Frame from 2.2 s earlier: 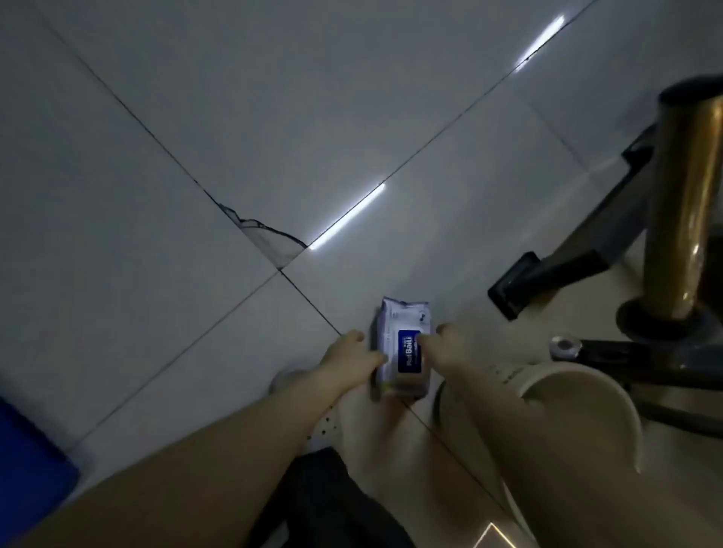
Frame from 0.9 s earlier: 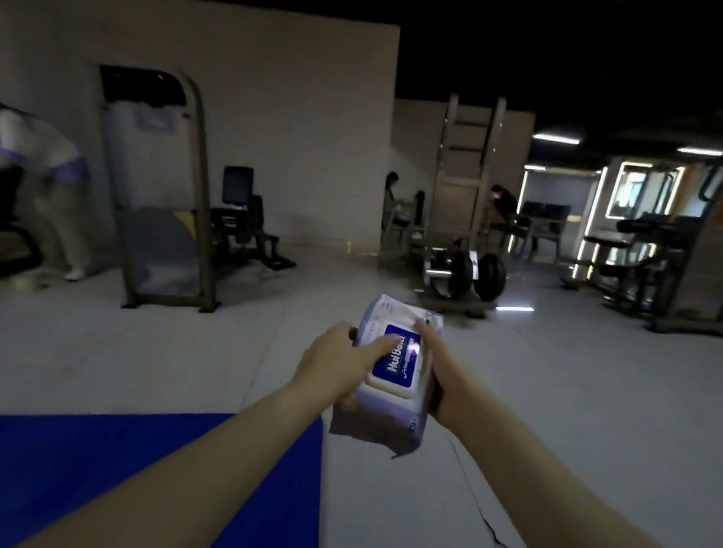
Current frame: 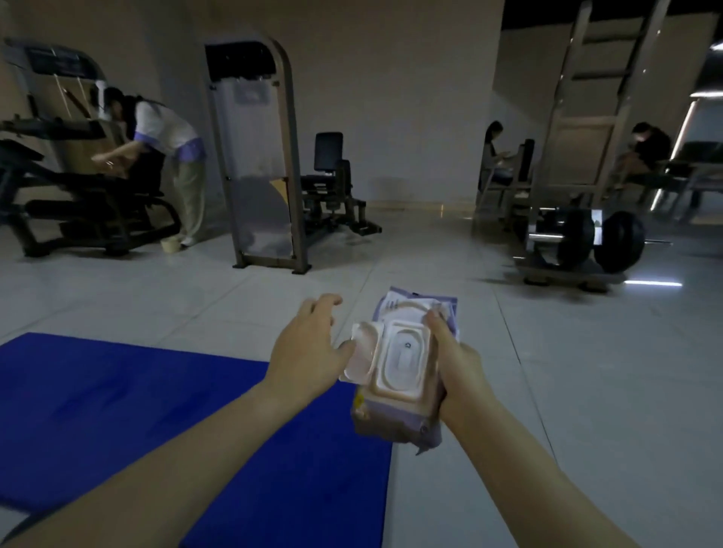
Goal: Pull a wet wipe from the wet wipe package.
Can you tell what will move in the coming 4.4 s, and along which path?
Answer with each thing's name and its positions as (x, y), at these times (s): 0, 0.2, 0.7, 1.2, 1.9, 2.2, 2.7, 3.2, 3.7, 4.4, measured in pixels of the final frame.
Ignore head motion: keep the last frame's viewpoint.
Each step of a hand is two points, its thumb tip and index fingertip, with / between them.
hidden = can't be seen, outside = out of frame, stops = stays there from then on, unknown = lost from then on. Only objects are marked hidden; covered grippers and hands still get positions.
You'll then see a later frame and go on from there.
purple wet wipe package: (403, 368) (402, 370) (396, 374) (385, 379) (391, 378) (374, 381) (371, 383) (374, 381) (372, 384) (368, 404)
white wet wipe: hidden hidden hidden hidden hidden hidden hidden hidden (356, 377) (288, 320)
left hand: (351, 338)/(347, 310) (389, 344)/(388, 332) (385, 362)/(382, 355) (369, 365)/(369, 367) (372, 377)/(366, 374) (362, 376)/(364, 375) (353, 377)/(357, 384) (360, 373)/(353, 384) (353, 366)/(352, 378) (258, 303)/(268, 305)
right hand: (427, 307)/(415, 334) (419, 315)/(412, 338) (408, 324)/(404, 343) (394, 330)/(390, 348) (408, 325)/(403, 347) (390, 331)/(381, 352) (380, 337)/(377, 355) (391, 333)/(384, 352) (393, 337)/(384, 359) (400, 352)/(392, 375)

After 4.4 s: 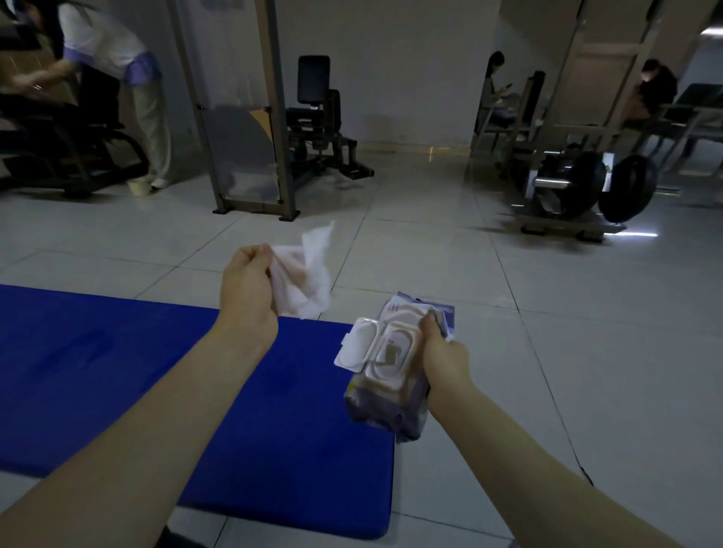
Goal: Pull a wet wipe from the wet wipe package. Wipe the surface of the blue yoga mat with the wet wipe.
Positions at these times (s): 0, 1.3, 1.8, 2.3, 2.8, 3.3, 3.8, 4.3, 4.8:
purple wet wipe package: (395, 366) (396, 354) (415, 340) (452, 313) hidden outside outside outside hidden
white wet wipe: (302, 272) (345, 399) (332, 402) (360, 393) outside outside outside outside (626, 294)
left hand: (263, 251)/(275, 253) (378, 318)/(368, 329) (392, 332)/(377, 347) (431, 313)/(407, 325) outside outside outside outside (689, 220)/(657, 211)
right hand: (433, 308)/(422, 334) (386, 340)/(400, 325) (421, 321)/(424, 321) (445, 300)/(453, 289) outside outside outside outside (646, 314)/(619, 294)

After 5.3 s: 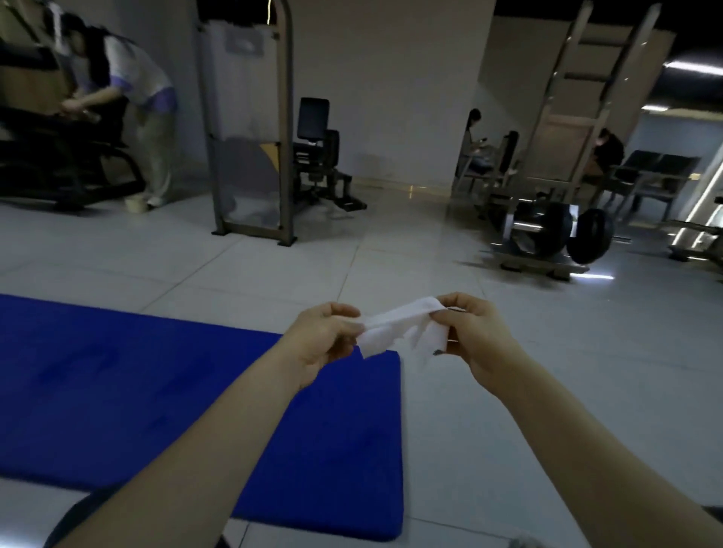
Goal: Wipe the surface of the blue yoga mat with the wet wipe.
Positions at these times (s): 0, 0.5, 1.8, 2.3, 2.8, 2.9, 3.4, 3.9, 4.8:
white wet wipe: (401, 328) (336, 388) (406, 500) outside outside outside outside (394, 533) (404, 520)
blue yoga mat: (181, 401) (181, 401) (244, 417) (290, 439) (306, 437) stops
left hand: (361, 332)/(360, 320) (344, 363)/(339, 371) (329, 513)/(318, 526) outside outside/(308, 519) stops
right hand: (435, 314)/(427, 311) (355, 360)/(342, 364) (405, 489)/(411, 494) outside outside outside outside (402, 525)/(408, 526) (413, 515)/(415, 516)

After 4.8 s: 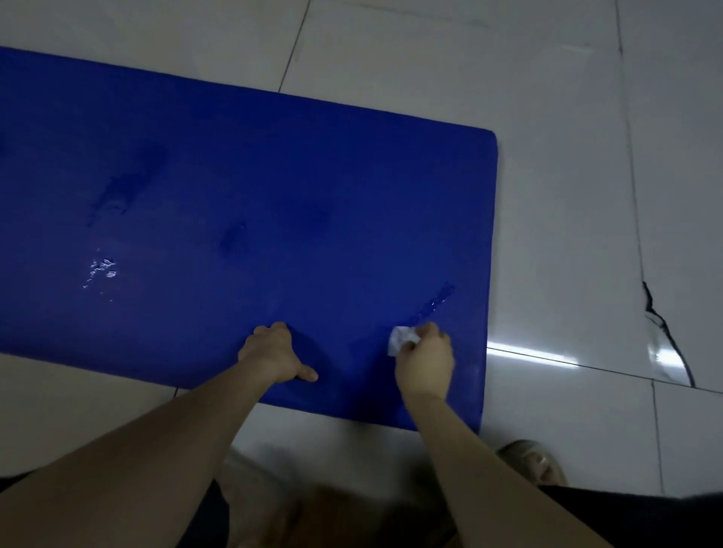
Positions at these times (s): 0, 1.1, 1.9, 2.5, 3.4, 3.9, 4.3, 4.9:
white wet wipe: (402, 340) (358, 308) (423, 297) (470, 300) (455, 291) (407, 273) (444, 268) (353, 244)
left hand: (319, 375)/(281, 332) (324, 346)/(313, 288) stops
right hand: (415, 337)/(418, 335) (360, 308)/(369, 306) (428, 289)/(435, 300) (476, 301)/(483, 305) (467, 298)/(471, 292) (412, 276)/(419, 276) (450, 266)/(458, 274) (354, 259)/(365, 250)

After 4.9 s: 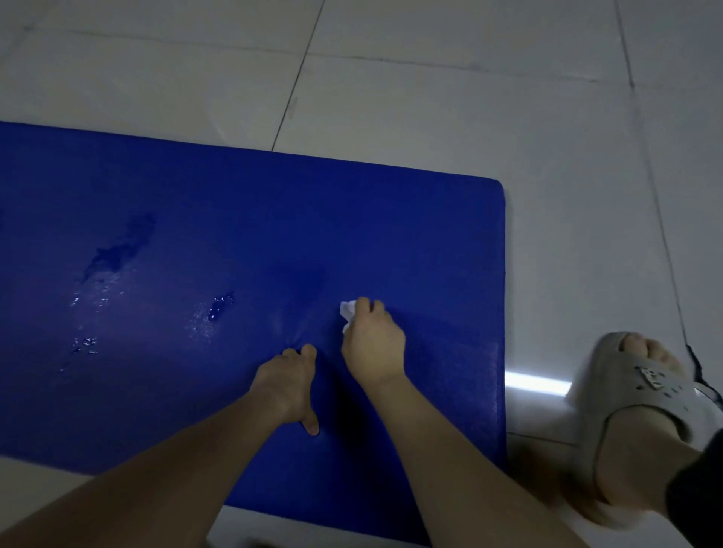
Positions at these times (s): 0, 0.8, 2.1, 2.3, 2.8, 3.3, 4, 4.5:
white wet wipe: (349, 313) (402, 291) (439, 279) (510, 301) (372, 256) (498, 270) (392, 238) (473, 241)
left hand: (316, 432)/(308, 364) (317, 348)/(307, 312) (318, 357)/(342, 266) stops
right hand: (351, 330)/(362, 319) (402, 297)/(405, 292) (443, 284)/(447, 287) (516, 305)/(519, 313) (376, 256)/(378, 264) (505, 266)/(509, 279) (396, 240)/(402, 246) (471, 244)/(477, 250)

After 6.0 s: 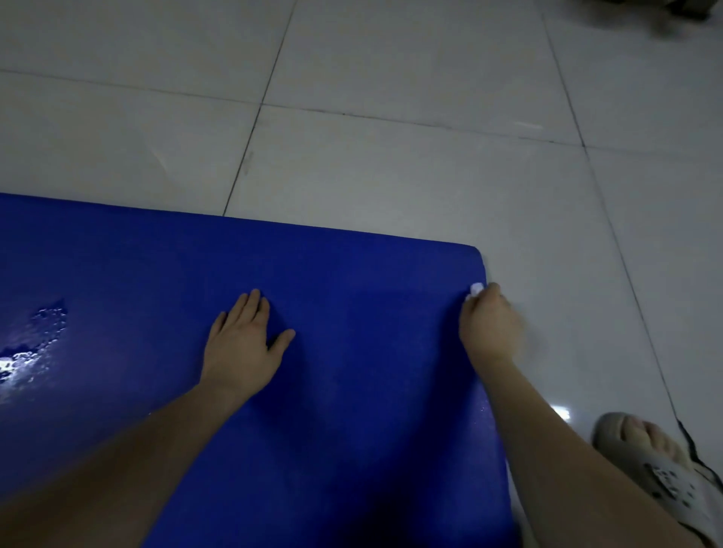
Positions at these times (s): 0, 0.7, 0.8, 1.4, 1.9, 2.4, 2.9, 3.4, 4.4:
white wet wipe: (474, 292) (426, 274) (462, 277) (351, 268) (476, 269) (370, 256) (466, 252) (345, 245) (360, 245)
left hand: (292, 326)/(262, 293) (292, 332)/(260, 297) (293, 331)/(261, 296) (292, 330)/(262, 298) (295, 330)/(263, 297) (292, 332)/(262, 298) (292, 333)/(262, 298) (294, 333)/(263, 302) (356, 247)/(355, 244)
right hand: (481, 291)/(486, 303) (428, 276)/(437, 286) (465, 278)/(474, 289) (356, 270)/(358, 265) (479, 274)/(484, 277) (381, 266)/(373, 261) (470, 256)/(477, 257) (351, 242)/(344, 256) (373, 308)/(407, 279)

